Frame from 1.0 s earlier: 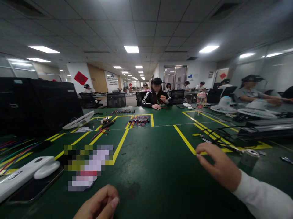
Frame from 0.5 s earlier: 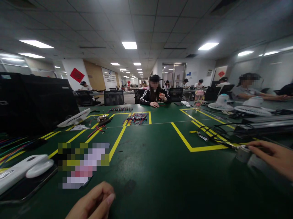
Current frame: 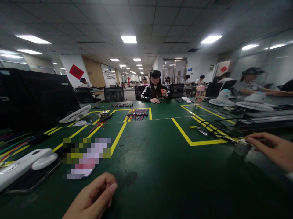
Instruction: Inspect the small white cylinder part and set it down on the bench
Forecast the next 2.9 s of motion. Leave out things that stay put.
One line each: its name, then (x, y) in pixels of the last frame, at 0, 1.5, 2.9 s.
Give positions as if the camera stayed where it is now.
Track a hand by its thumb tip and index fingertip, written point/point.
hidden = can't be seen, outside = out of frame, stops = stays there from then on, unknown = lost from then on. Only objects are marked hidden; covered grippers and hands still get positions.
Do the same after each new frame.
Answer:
small white-topped metal cylinder: (242, 148) (204, 146) (162, 156)
left hand: (117, 183)/(116, 193) (119, 183)/(117, 194) (164, 153)/(165, 151)
right hand: (248, 141)/(249, 138) (204, 152)/(205, 141) (162, 166)/(162, 153)

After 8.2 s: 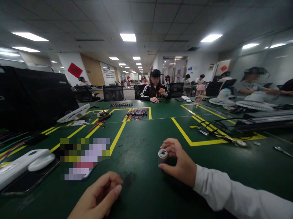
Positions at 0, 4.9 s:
left hand: (123, 183)/(123, 188) (128, 187)/(123, 203)
right hand: (163, 166)/(165, 144) (164, 170)/(165, 151)

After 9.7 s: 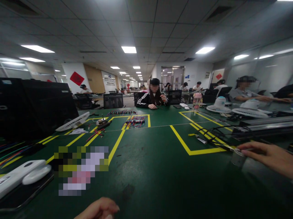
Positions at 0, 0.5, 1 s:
small white-topped metal cylinder: (238, 158) (205, 157) (159, 170)
right hand: (242, 151)/(240, 147) (209, 164)/(208, 151) (161, 180)/(160, 161)

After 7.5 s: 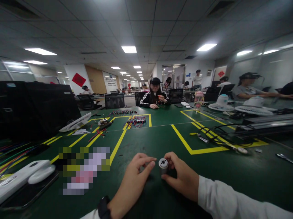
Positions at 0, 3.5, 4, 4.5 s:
small white-topped metal cylinder: (163, 167) (255, 157) (217, 162) (171, 167)
right hand: (166, 178)/(164, 164) (255, 149)/(256, 148) unknown

